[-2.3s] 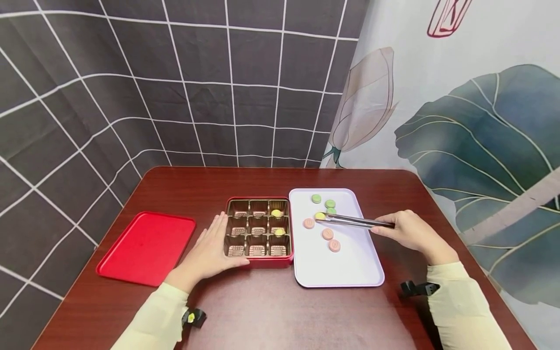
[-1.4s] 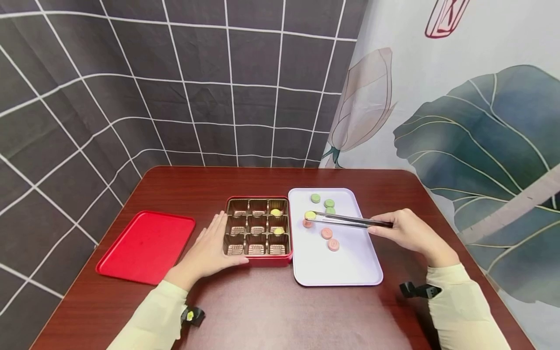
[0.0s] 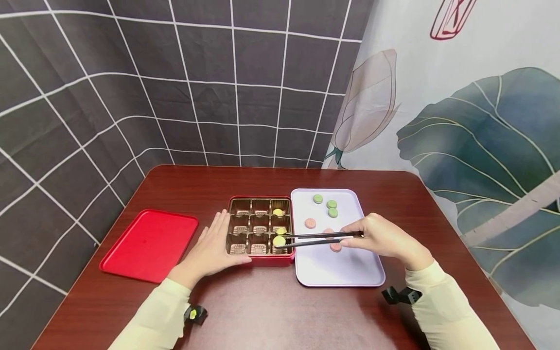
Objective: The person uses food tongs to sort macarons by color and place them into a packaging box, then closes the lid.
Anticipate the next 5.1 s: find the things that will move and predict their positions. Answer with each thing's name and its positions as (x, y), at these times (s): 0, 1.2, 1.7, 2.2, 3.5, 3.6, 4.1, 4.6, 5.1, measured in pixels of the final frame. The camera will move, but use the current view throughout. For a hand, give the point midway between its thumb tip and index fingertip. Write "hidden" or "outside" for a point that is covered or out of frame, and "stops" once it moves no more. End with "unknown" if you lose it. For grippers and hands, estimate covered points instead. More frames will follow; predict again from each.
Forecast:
black food tongs: (322, 238) (314, 236) (310, 235) (311, 234) (366, 235) (371, 237) (388, 246) (386, 252) (382, 252)
right hand: (343, 243) (339, 244) (335, 241) (335, 240) (390, 244) (396, 247) (413, 258) (411, 264) (406, 264)

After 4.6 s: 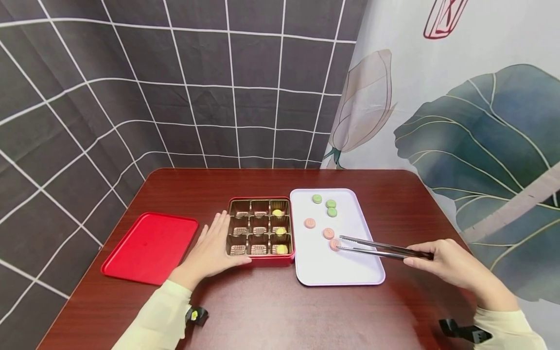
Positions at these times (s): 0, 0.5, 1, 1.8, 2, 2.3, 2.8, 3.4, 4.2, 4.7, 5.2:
black food tongs: (385, 250) (381, 250) (379, 249) (376, 250) (376, 248) (373, 245) (367, 237) (343, 218) (317, 205) (306, 202) (297, 201)
pink macaron: (335, 244) (335, 244) (335, 243) (333, 244) (331, 243) (328, 239) (322, 231) (301, 217) (278, 208) (269, 207) (261, 207)
right hand: (410, 261) (405, 261) (403, 261) (400, 261) (399, 259) (398, 254) (389, 247) (367, 227) (338, 209) (327, 205) (315, 202)

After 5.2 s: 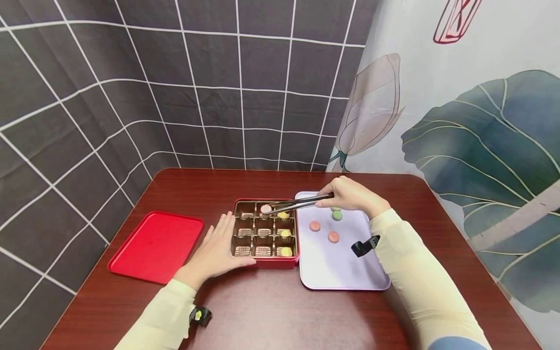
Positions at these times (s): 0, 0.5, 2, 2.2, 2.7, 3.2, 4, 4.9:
black food tongs: (302, 203) (294, 202) (290, 202) (292, 202) (313, 203) (342, 212) (375, 232) (378, 242)
right hand: (321, 205) (313, 204) (309, 203) (312, 203) (336, 206) (365, 219) (398, 244) (402, 253)

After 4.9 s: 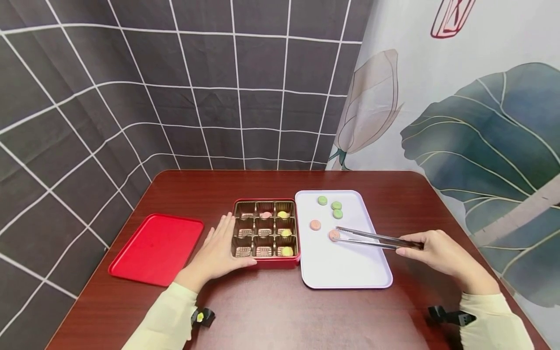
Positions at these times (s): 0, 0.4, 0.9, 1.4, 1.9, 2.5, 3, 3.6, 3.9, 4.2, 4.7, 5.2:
black food tongs: (379, 240) (377, 241) (377, 241) (377, 241) (378, 241) (375, 239) (373, 233) (365, 228) (357, 226) (348, 225) (327, 223) (309, 220)
pink macaron: (334, 234) (334, 234) (334, 235) (334, 235) (335, 234) (332, 233) (328, 227) (320, 222) (312, 223) (304, 223) (284, 225) (269, 225)
right hand: (403, 250) (402, 250) (401, 250) (401, 250) (402, 250) (399, 248) (396, 243) (387, 238) (379, 235) (370, 233) (350, 229) (332, 225)

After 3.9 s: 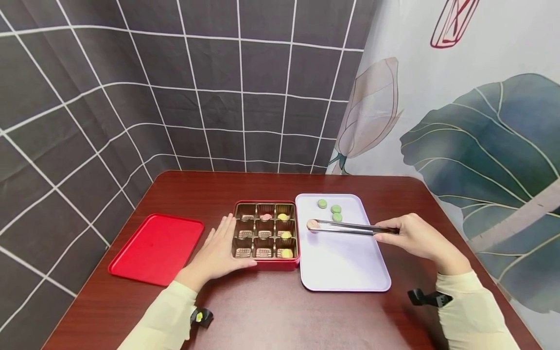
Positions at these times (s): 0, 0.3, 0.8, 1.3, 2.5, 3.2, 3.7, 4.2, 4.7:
black food tongs: (356, 228) (348, 228) (327, 226) (310, 222) (295, 219) (293, 218) (291, 219) (291, 218) (299, 216)
pink macaron: (312, 225) (304, 225) (285, 226) (269, 226) (261, 230) (261, 229) (261, 231) (265, 234) (265, 234)
right hand: (378, 238) (369, 236) (350, 231) (332, 227) (316, 222) (315, 222) (311, 220) (310, 220) (324, 220)

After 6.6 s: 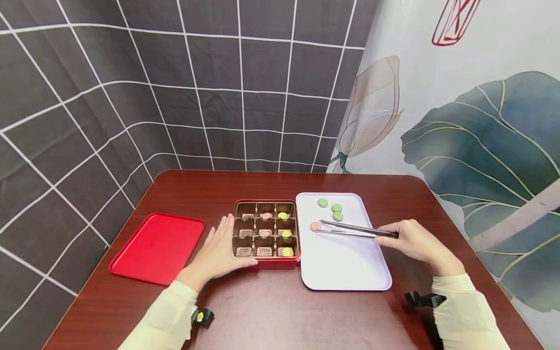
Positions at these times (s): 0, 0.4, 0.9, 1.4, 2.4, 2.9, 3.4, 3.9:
black food tongs: (358, 230) (356, 231) (354, 230) (354, 231) (356, 230) (359, 228) (355, 228) (339, 228)
pink macaron: (316, 227) (316, 226) (316, 227) (316, 227) (317, 225) (318, 223) (310, 224) (295, 227)
right hand: (381, 241) (378, 241) (376, 240) (376, 240) (379, 240) (381, 238) (376, 238) (362, 237)

